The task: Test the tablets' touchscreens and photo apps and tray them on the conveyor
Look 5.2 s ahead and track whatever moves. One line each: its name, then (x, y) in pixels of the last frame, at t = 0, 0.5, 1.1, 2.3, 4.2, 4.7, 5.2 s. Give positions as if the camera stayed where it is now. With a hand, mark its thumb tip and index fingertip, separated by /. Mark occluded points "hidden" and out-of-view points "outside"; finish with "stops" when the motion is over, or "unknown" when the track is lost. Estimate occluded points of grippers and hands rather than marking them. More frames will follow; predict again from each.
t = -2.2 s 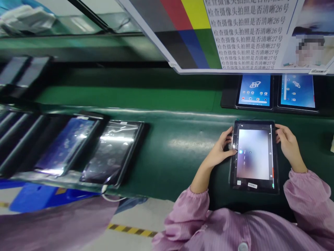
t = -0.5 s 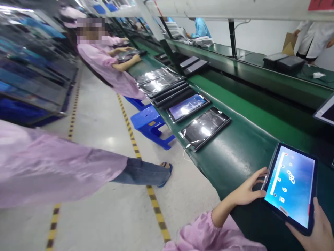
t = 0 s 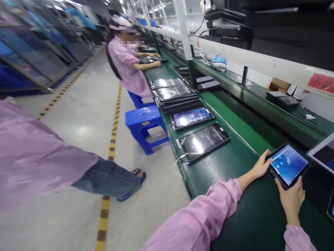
black tablet: (288, 165) (293, 159) (299, 166) (309, 178) outside stops
black tablet: (204, 142) (204, 142) (204, 142) (204, 142) (206, 139) (236, 175) (285, 236)
left hand: (273, 158)/(272, 148) (196, 160)/(195, 155) (189, 157)/(187, 156) (265, 152)/(263, 148) (198, 145)/(201, 146) unknown
right hand: (276, 177)/(302, 176) (284, 168)/(303, 165) (289, 172)/(303, 168) (290, 178)/(301, 173) (290, 191)/(298, 186) (308, 215)/(317, 210) (295, 236)/(314, 217)

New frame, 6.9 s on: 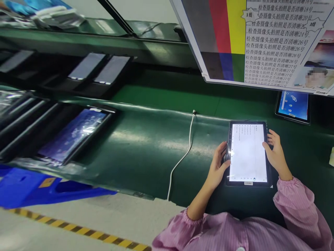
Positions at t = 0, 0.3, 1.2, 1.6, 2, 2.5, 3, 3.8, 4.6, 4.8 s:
black tablet: (248, 153) (249, 154) (247, 153) (236, 154) stops
left hand: (230, 159)/(224, 143) (236, 170)/(226, 146) (225, 122)/(228, 117) (220, 119)/(224, 120) (221, 119)/(223, 121) (219, 119)/(222, 122) (214, 116)/(219, 121) (226, 128)/(220, 117) stops
right hand: (263, 142)/(268, 131) (263, 142)/(268, 131) (265, 138)/(268, 127) (253, 140)/(257, 127) (255, 140)/(260, 127) (257, 139)/(261, 127) (258, 139)/(260, 128) (258, 144)/(255, 136) stops

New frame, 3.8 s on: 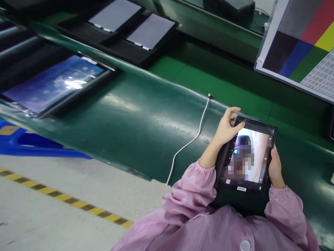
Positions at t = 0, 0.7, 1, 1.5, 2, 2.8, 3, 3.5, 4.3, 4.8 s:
black tablet: (247, 155) (246, 158) (247, 157) (248, 156) (247, 157) (220, 175) hidden (234, 167) (233, 201) (247, 166)
left hand: (244, 124)/(240, 111) (246, 124)/(241, 110) (244, 123)/(241, 110) (245, 123)/(241, 110) (244, 123)/(241, 111) (242, 121)/(240, 110) (241, 119)/(239, 110) (240, 118)/(238, 108) (231, 112)/(230, 108) (226, 166)/(222, 149)
right hand: (272, 147)/(267, 138) (273, 147)/(266, 138) (273, 147)/(266, 138) (272, 147)/(266, 137) (271, 147)/(264, 139) (234, 161)/(229, 153) (251, 153)/(250, 143) (269, 138)/(264, 139) (270, 130)/(269, 121) (277, 141)/(271, 134)

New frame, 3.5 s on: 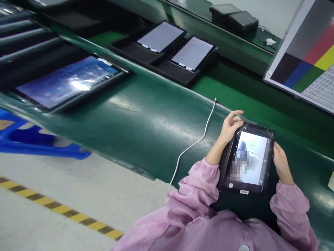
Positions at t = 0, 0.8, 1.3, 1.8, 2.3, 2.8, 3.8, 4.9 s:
black tablet: (248, 159) (246, 168) (247, 157) (279, 139) outside stops
white charging cable: (195, 143) (195, 143) (195, 143) (195, 143) (195, 143) (201, 109) (129, 111) (139, 131)
left hand: (245, 121)/(243, 113) (237, 116)/(235, 112) (229, 169)/(224, 152) (253, 145)/(249, 119) (260, 119)/(258, 108) (201, 128)/(198, 120) (120, 120)/(117, 120) (167, 121)/(175, 114)
right hand: (271, 142)/(265, 143) (271, 134)/(270, 127) (278, 146)/(271, 138) (286, 143)/(280, 135) (295, 144)/(289, 137) (292, 146)/(288, 140) stops

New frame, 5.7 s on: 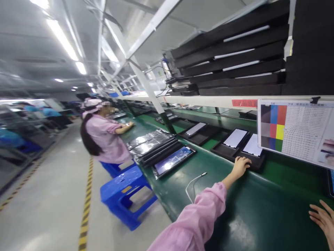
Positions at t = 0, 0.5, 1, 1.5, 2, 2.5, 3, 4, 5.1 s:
black foam tray: (241, 149) (264, 174) (280, 189) (278, 220) (280, 214) (273, 218) (275, 214) (272, 218) (238, 207)
black tablet with two stickers: (235, 138) (260, 155) (265, 166) (261, 189) (259, 194) (257, 190) (258, 191) (257, 190) (238, 187)
black tablet with two stickers: (253, 145) (278, 166) (295, 189) (311, 230) (311, 229) (312, 230) (309, 226) (309, 227) hidden
left hand: (252, 164)/(251, 162) (284, 209)/(288, 207) (228, 179)/(223, 173) (220, 212)/(218, 208) (241, 189)/(240, 181) (241, 191)/(241, 181) (243, 191)/(239, 179) (239, 212)/(235, 187) (239, 207)/(236, 190)
right hand: (321, 205)/(319, 199) (312, 206)/(316, 195) (321, 241)/(330, 217) outside outside outside outside outside unknown

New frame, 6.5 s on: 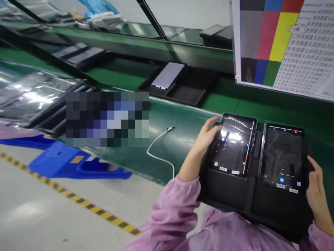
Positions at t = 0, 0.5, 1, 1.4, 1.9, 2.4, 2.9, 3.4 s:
black foam tray: (256, 178) (255, 177) (253, 174) (254, 175) (252, 175) (252, 172) (257, 178) (256, 179)
left hand: (220, 126)/(219, 117) (218, 116)/(217, 112) (225, 118)/(221, 113) (226, 118)/(221, 113) (226, 118)/(221, 113) (226, 119)/(224, 114) (225, 119)/(221, 114) (223, 121)/(218, 114)
right hand: (312, 172)/(309, 158) (285, 142)/(278, 139) (305, 133)/(293, 130) (309, 134)/(298, 132) (275, 169)/(293, 148) (270, 167)/(294, 148) (290, 166)/(307, 159) (296, 168)/(308, 164)

